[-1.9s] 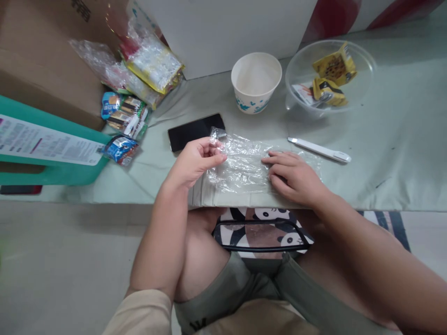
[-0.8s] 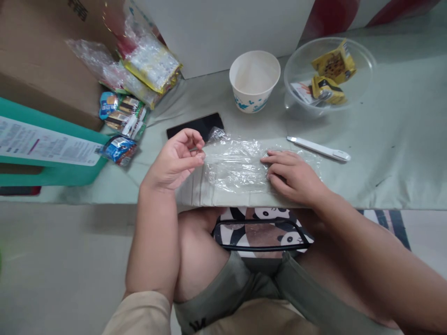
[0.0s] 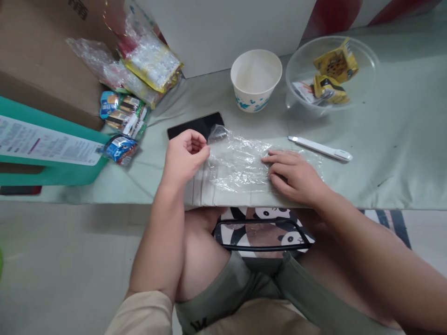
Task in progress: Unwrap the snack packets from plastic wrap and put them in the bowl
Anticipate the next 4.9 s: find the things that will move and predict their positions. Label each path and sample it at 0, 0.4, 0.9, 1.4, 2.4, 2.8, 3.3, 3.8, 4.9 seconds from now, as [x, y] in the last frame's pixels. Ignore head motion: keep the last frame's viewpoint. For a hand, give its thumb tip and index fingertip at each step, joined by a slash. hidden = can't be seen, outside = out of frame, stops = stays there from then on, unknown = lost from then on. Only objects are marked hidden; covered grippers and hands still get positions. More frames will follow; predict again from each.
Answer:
clear plastic wrap sheet: [248, 164] [247, 164] [246, 162] [247, 167] [248, 176] [247, 176] [246, 176] [247, 171] [258, 157]
left hand: [208, 150]/[203, 145] [215, 151]/[201, 148] [201, 134]/[179, 143] [227, 151]/[220, 157] [209, 154]/[207, 156] [205, 150]/[199, 152] [202, 162]/[205, 163] [200, 155]/[204, 154] [301, 203]/[301, 185]
right hand: [271, 174]/[269, 181] [270, 175]/[268, 181] [270, 174]/[268, 181] [270, 178]/[268, 184] [285, 205]/[284, 210] [287, 219]/[305, 224] [278, 169]/[282, 162] [291, 165]/[301, 167] [296, 147]/[303, 138]

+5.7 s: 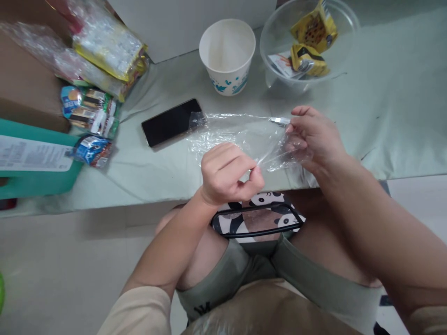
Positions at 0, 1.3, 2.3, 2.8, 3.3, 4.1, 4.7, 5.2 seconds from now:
clear plastic wrap sheet: [250, 140] [250, 173] [231, 157] [232, 159] [245, 178] [236, 174] [228, 179] [235, 165]
left hand: [251, 167]/[250, 175] [238, 159]/[242, 171] [202, 144]/[199, 150] [220, 153]/[218, 158] [234, 160]/[227, 164] [221, 137]/[225, 149] [222, 141]/[216, 145] [226, 164]/[220, 169]
right hand: [286, 124]/[294, 111] [266, 169]/[276, 161] [264, 184]/[274, 185] [256, 193]/[265, 181] [250, 151]/[247, 131] [240, 140]/[238, 131] [246, 136]/[251, 138] [253, 132]/[257, 135]

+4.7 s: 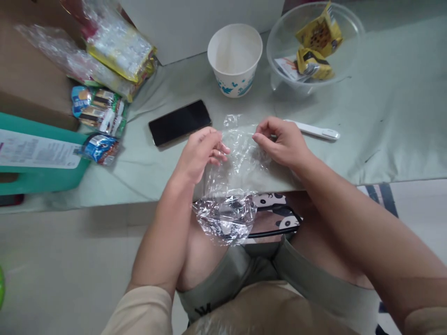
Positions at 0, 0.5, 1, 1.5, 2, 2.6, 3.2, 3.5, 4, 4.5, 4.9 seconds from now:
clear plastic wrap sheet: [234, 179] [241, 165] [242, 159] [246, 158] [251, 157] [237, 132] [240, 144] [248, 129] [258, 138] [264, 152] [249, 140]
left hand: [228, 141]/[223, 144] [232, 163]/[226, 168] [233, 165]/[226, 157] [231, 154]/[224, 144] [245, 148]/[230, 127] [214, 103]/[224, 119] [208, 110]/[225, 126] [236, 134]/[238, 138] [246, 138]/[243, 135] [235, 131]/[231, 135] [232, 136]/[227, 128]
right hand: [252, 137]/[256, 138] [258, 133]/[263, 136] [264, 127]/[268, 131] [274, 120]/[281, 114] [272, 125]/[271, 125] [261, 127]/[256, 136] [250, 149]/[248, 153] [266, 123]/[263, 135] [265, 132]/[270, 123] [272, 126]/[285, 130] [267, 124]/[274, 107]

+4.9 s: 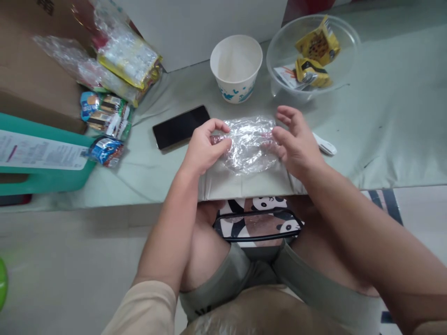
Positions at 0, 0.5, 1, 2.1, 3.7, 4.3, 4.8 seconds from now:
clear plastic wrap sheet: [249, 145] [246, 130] [252, 148] [262, 130] hidden hidden [228, 76]
white paper cup with teal pattern: [236, 68] [236, 68] [236, 68] [236, 68] [236, 68] [239, 71] [235, 106]
left hand: [233, 141]/[227, 134] [244, 138]/[240, 131] [230, 131]/[227, 138] [266, 127]/[260, 133] [228, 132]/[228, 140] [228, 132]/[227, 140] [226, 129]/[224, 125]
right hand: [266, 130]/[274, 113] [257, 137]/[259, 128] [271, 134]/[274, 135] [266, 133]/[275, 123] [217, 54]/[225, 28] [223, 75]/[230, 75] [232, 67]/[226, 66]

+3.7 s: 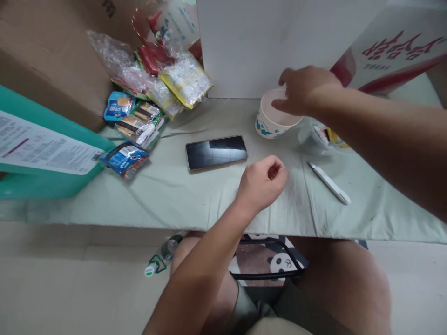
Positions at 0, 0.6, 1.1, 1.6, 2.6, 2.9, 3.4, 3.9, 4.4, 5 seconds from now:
clear plastic wrap sheet: hidden hidden [290, 124] [278, 145] hidden hidden hidden hidden hidden hidden
white paper cup with teal pattern: [275, 115] [280, 116] [279, 145] [279, 147] [280, 140] [278, 142] [281, 139] [284, 136] stops
white utility knife: [330, 183] [330, 183] [330, 183] [330, 183] [330, 183] [330, 183] [330, 183] [330, 183] [330, 183] [316, 191]
plastic-wrapped yellow and white snack packets: [186, 80] [186, 80] [186, 80] [186, 80] [186, 80] [186, 80] [180, 77] [258, 96] [282, 172] [275, 166]
left hand: [284, 170]/[282, 178] [283, 170]/[282, 178] [274, 165]/[273, 161] [276, 164]/[265, 146] [274, 167]/[275, 156] [262, 154]/[258, 144] [241, 146]/[237, 143] [227, 134]/[229, 138] [303, 177]/[295, 157] [293, 169]/[280, 144]
right hand: [275, 102]/[282, 85] [272, 117]/[273, 118] [300, 121]/[289, 116] [282, 141]/[275, 131] [270, 153]/[272, 159] unknown

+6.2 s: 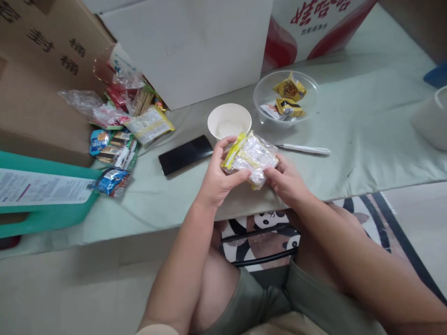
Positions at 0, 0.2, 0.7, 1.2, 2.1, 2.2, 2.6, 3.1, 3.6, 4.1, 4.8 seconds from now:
plastic-wrapped yellow and white snack packets: [250, 158] [254, 171] [251, 170] [249, 181] [246, 181] [245, 181] [245, 177] [247, 171] [245, 162] [248, 165] [255, 177]
left hand: [254, 172]/[234, 141] [256, 182]/[244, 155] [217, 166]/[212, 165] [225, 155]/[223, 164] [208, 152]/[210, 158] [208, 152]/[209, 158] [203, 153]/[205, 158] [202, 151]/[197, 151] [204, 158]/[205, 156] [226, 174]/[226, 166] [231, 215]/[222, 226]
right hand: [260, 168]/[261, 160] [254, 170]/[264, 162] [273, 169]/[261, 153] [260, 169]/[254, 170] [263, 168]/[250, 167] [265, 168]/[250, 168] [267, 165]/[264, 166] [300, 150]/[294, 145] [291, 158]/[289, 158] [291, 166]/[288, 167] [278, 190]/[280, 202]

